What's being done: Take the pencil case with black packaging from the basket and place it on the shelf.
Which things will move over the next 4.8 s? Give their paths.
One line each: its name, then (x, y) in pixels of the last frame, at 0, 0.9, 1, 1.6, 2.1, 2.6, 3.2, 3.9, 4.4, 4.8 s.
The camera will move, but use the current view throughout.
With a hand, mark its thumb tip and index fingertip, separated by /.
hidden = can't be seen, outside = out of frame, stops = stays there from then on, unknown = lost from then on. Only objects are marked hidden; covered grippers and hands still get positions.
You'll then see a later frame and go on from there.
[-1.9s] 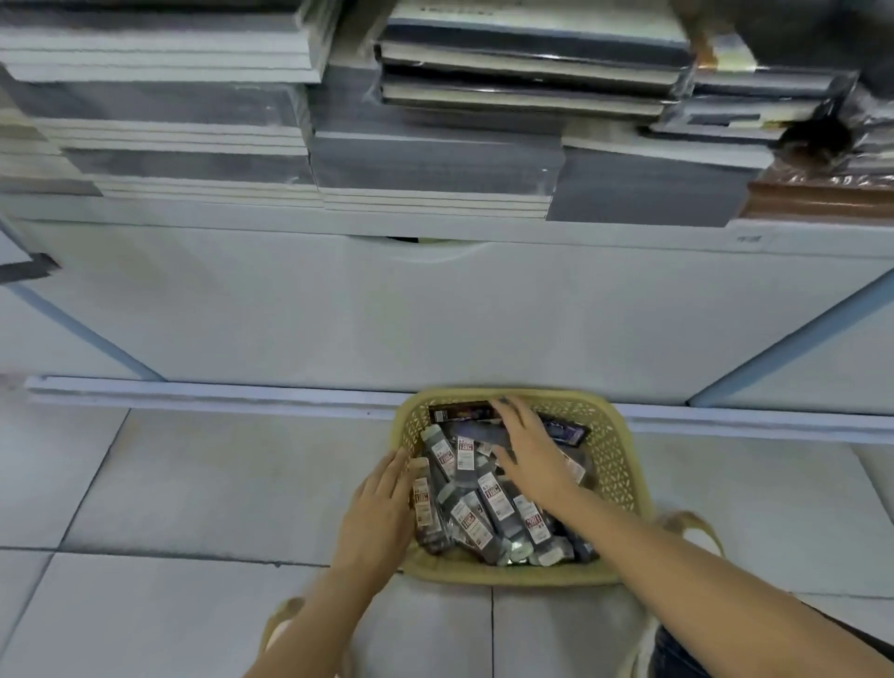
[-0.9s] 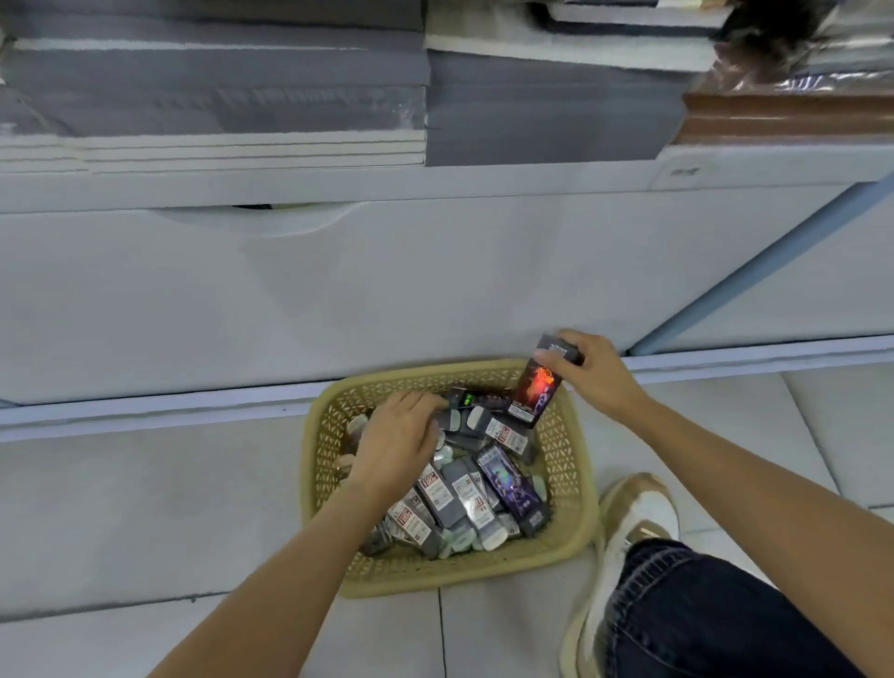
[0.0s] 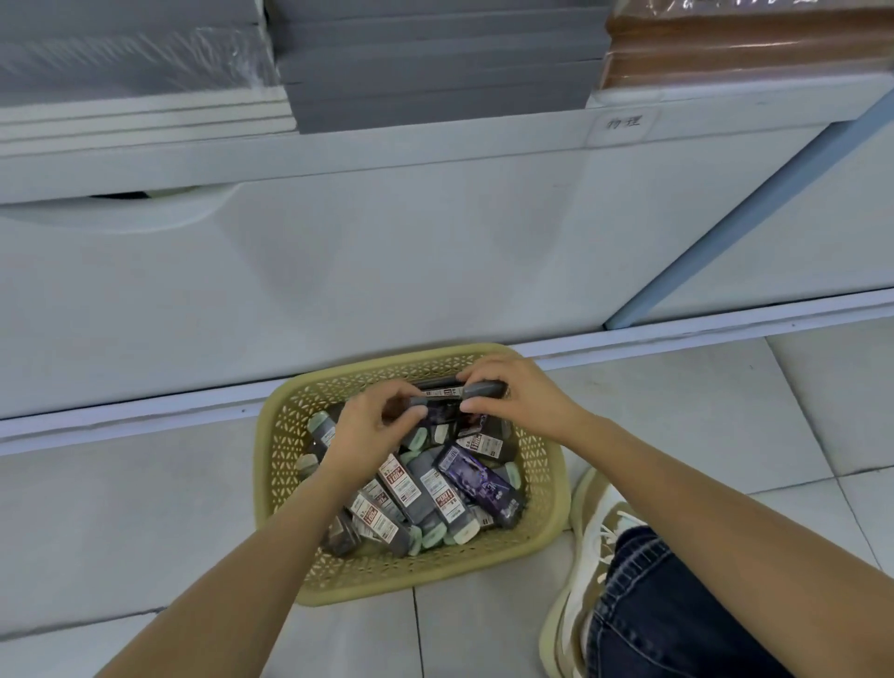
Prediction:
black pack with brown-orange picture: (472, 417) (380, 438) (371, 441) (324, 399) outside hidden hidden hidden hidden hidden
black pack with purple picture: (450, 394) (342, 436) (334, 439) (245, 444) hidden hidden hidden hidden hidden hidden
black pack with purple picture: (481, 485) (468, 480) (466, 461) (404, 438) hidden hidden hidden hidden hidden hidden
left hand: (423, 407)/(425, 404) (388, 452)/(393, 452) (381, 453)/(387, 463) (366, 431)/(350, 427) unknown
right hand: (458, 403)/(462, 395) (462, 494)/(476, 466) (461, 466)/(474, 453) (393, 435)/(385, 409) (161, 2)/outside unknown

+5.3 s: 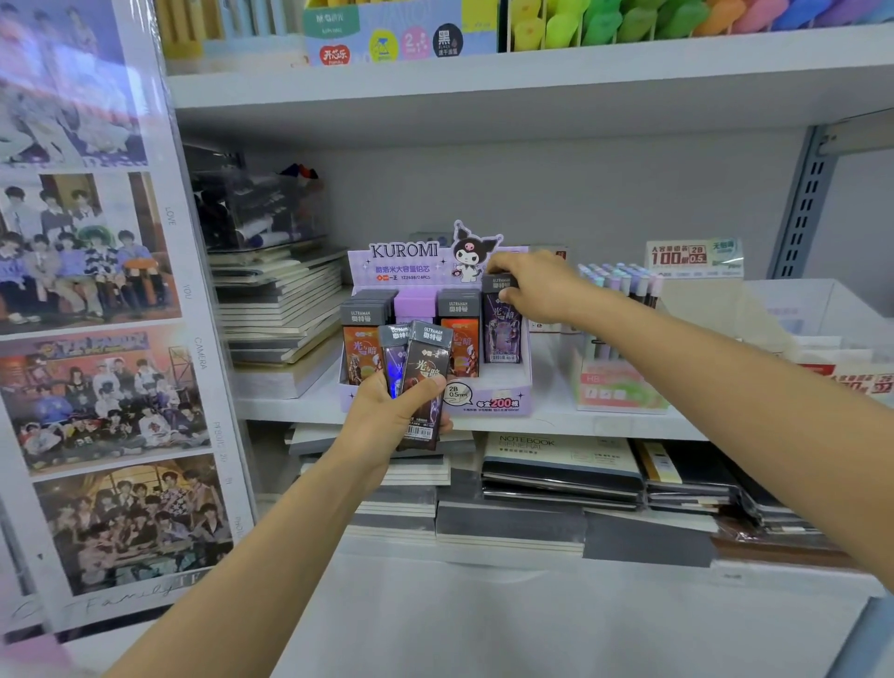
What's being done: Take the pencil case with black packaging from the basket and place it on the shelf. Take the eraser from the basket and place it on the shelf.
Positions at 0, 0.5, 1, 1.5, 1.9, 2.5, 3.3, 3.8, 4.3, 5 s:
black pack with brown-orange picture: (425, 383) (425, 382) (457, 372) (514, 307) (506, 326) (501, 333) (507, 355) hidden hidden hidden
black pack with purple picture: (395, 365) (394, 365) (425, 356) (435, 381) (434, 385) (434, 384) (533, 299) (510, 332) (507, 336) hidden
black pack with purple picture: (503, 322) (501, 329) (508, 355) (508, 355) hidden hidden hidden hidden hidden hidden
left hand: (443, 377)/(438, 372) (443, 376)/(438, 371) (478, 365)/(473, 360) (446, 366)/(454, 364) (445, 375)/(450, 368) (445, 372)/(450, 367) (467, 419)/(471, 373) (466, 425)/(471, 372) (464, 432)/(473, 369) outside
right hand: (502, 290)/(486, 270) (510, 290)/(502, 279) (463, 322)/(460, 325) (521, 266)/(518, 264) (501, 289)/(499, 284) (504, 286)/(496, 278) (538, 268)/(534, 258) (506, 301)/(500, 291) (507, 307)/(501, 281) outside

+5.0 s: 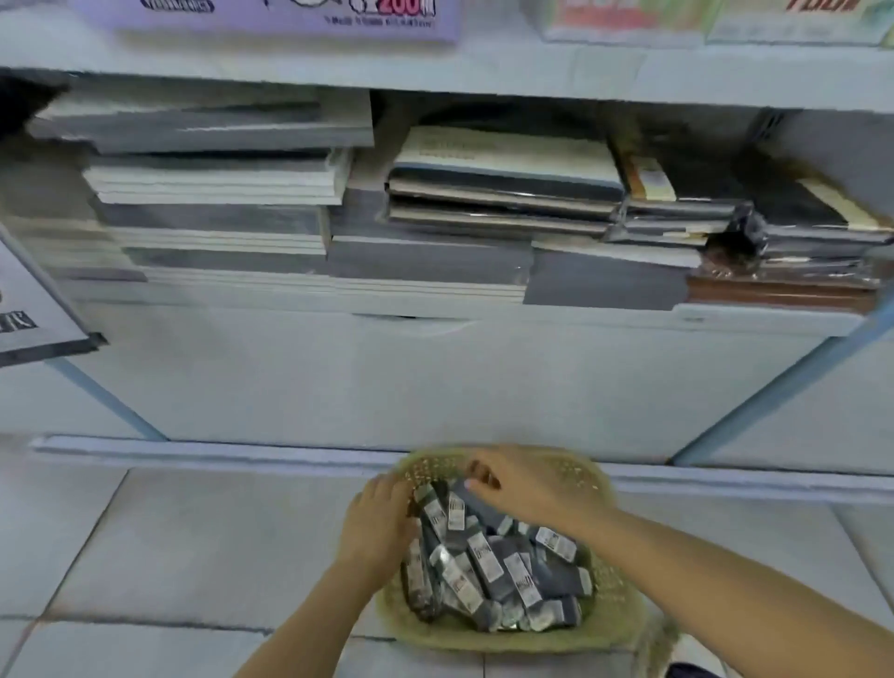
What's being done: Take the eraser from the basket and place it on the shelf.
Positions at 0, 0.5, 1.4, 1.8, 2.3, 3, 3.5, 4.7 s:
gray case with white cap: hidden hidden (513, 577) (512, 549) (508, 510) (491, 448) (541, 276) outside
gray case with green cap: hidden hidden (476, 520) (469, 526) (455, 510) (436, 441) (437, 256) outside
gray case with green cap: hidden hidden hidden hidden (486, 509) (470, 473) (497, 277) outside
left hand: (414, 503)/(416, 462) (416, 562)/(417, 533) (490, 501)/(497, 506) (477, 504)/(501, 505) (496, 531)/(484, 529) (496, 457)/(482, 446) (525, 269)/(515, 247) outside
right hand: (463, 479)/(461, 463) (482, 570)/(512, 526) (482, 546)/(480, 508) (502, 515)/(490, 501) (519, 493)/(511, 470) (488, 422)/(483, 406) (557, 228)/(538, 181) outside

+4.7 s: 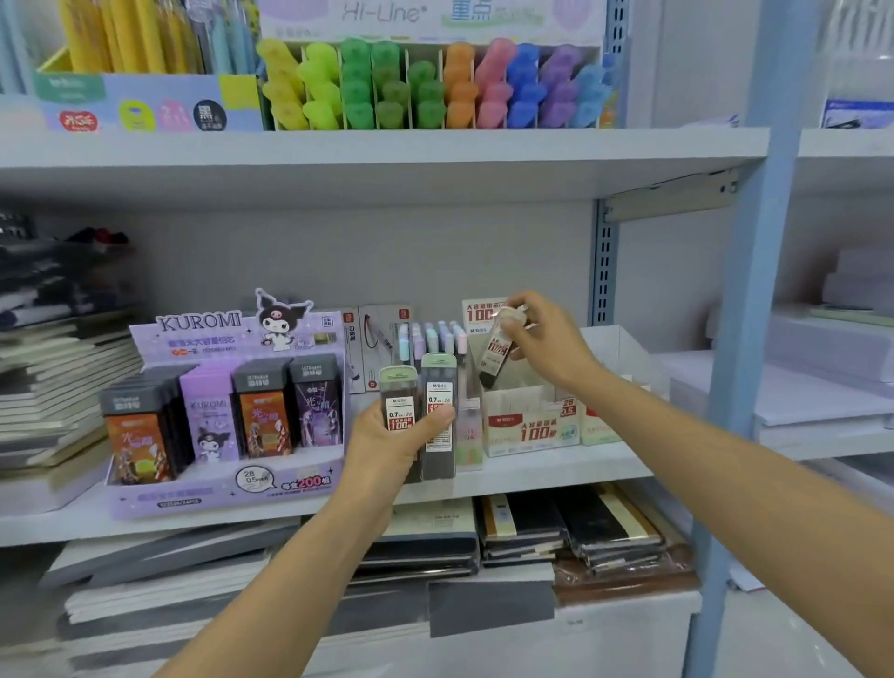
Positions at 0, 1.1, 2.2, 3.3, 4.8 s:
gray case with white cap: (499, 347) hidden (482, 375) stops
gray case with green cap: (401, 414) (485, 400) (620, 390) (577, 360) hidden
gray case with green cap: (439, 415) (516, 408) (627, 395) (575, 365) (575, 365)
left hand: (454, 408)/(442, 397) (477, 385)/(504, 385) (552, 442)/(540, 391) (537, 462)/(546, 398) outside
right hand: (505, 314)/(504, 311) (514, 355)/(504, 341) (637, 347)/(625, 359) (585, 323)/(584, 311) outside

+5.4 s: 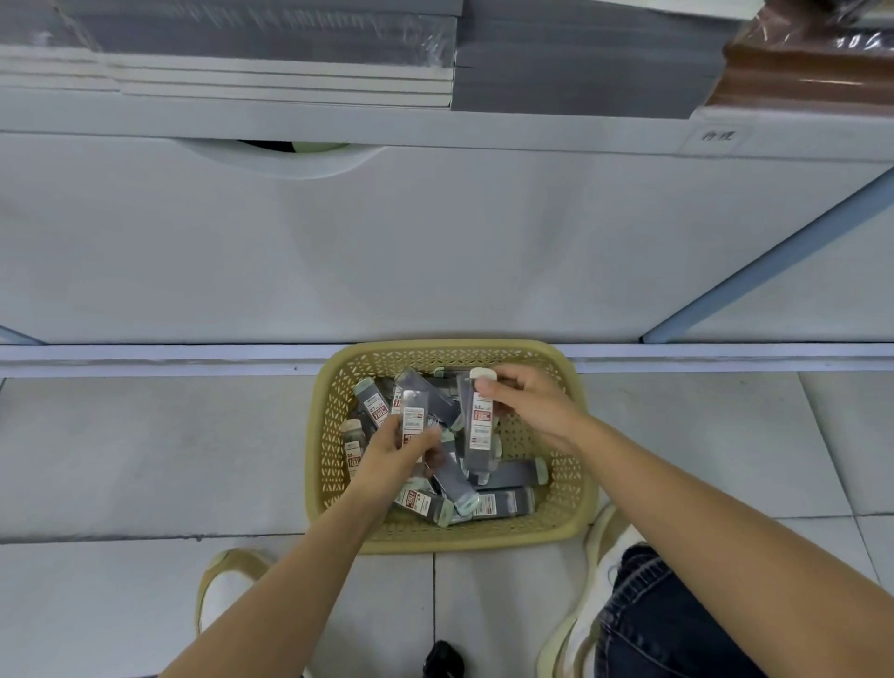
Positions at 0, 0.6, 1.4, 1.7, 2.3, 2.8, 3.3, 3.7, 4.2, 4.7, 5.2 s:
gray case with green cap: (415, 422) (431, 419) (420, 431) (377, 429) (401, 420) (397, 353) (395, 306) (444, 228) hidden hidden hidden
gray case with white cap: (481, 418) (492, 401) (440, 435) (396, 429) (415, 429) (413, 361) (418, 334) (477, 288) hidden hidden hidden
gray case with green cap: (465, 412) (447, 419) (400, 428) (384, 431) hidden hidden hidden hidden hidden hidden hidden
gray case with green cap: hidden hidden hidden hidden (450, 409) (444, 337) (458, 315) (554, 190) hidden hidden hidden
gray case with green cap: hidden hidden hidden (439, 464) (472, 399) (517, 316) (563, 330) (620, 204) hidden hidden hidden
left hand: (439, 428)/(432, 424) (455, 436)/(449, 426) (458, 433)/(447, 422) (405, 439)/(405, 442) (455, 439)/(439, 436) (461, 375)/(454, 382) (475, 327)/(481, 334) (588, 264)/(554, 243) unknown
right hand: (475, 385)/(467, 382) (481, 360)/(472, 360) (437, 407)/(437, 391) (429, 480)/(461, 435) (451, 399)/(448, 388) (523, 286)/(478, 308) (572, 333)/(557, 311) (676, 121)/(675, 60) unknown

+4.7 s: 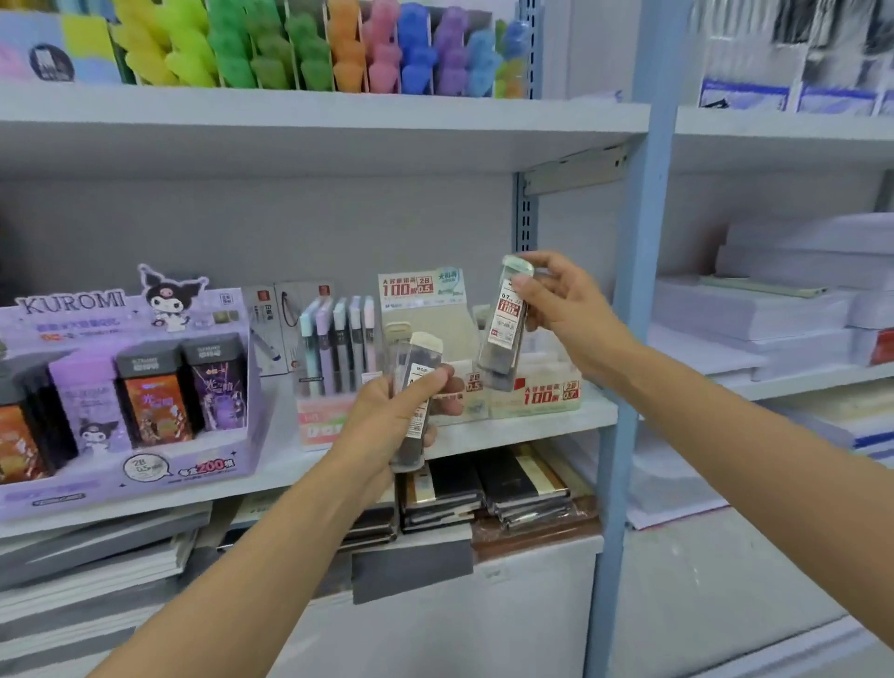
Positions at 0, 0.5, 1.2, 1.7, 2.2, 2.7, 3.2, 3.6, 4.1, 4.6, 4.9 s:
gray case with green cap: (401, 377) (412, 339) (420, 327) (417, 343) (412, 360) (402, 361) (372, 376) (313, 365) (303, 367) (327, 368) (325, 391)
gray case with white cap: (416, 398) (428, 369) (436, 356) (441, 369) (436, 381) (439, 366) (443, 346) (444, 302) (400, 341) hidden hidden
gray case with green cap: hidden hidden hidden (429, 344) (425, 359) (418, 394) (391, 405) (341, 393) (331, 387) (358, 385) (381, 368)
gray case with green cap: (501, 320) (522, 294) (533, 287) (517, 308) (512, 329) hidden hidden hidden hidden hidden hidden
gray case with green cap: (507, 323) (528, 298) (537, 289) (518, 311) (514, 334) stops
left hand: (446, 371)/(449, 376) (446, 345)/(456, 341) (449, 338)/(459, 329) (457, 347)/(461, 342) (462, 380)/(458, 367) (420, 345)/(453, 351) (400, 357)/(417, 372) (348, 364)/(358, 363) (347, 377)/(347, 363) (371, 360)/(371, 359) (357, 340)/(368, 359)
right hand: (514, 280)/(507, 266) (543, 262)/(539, 251) (548, 257)/(540, 247) (521, 282)/(515, 274) (515, 311)/(500, 299) (453, 330)/(443, 331) (454, 302)/(442, 307) (455, 271)/(446, 272) (397, 324)/(393, 305) (382, 335)/(369, 317) (413, 364)/(396, 343)

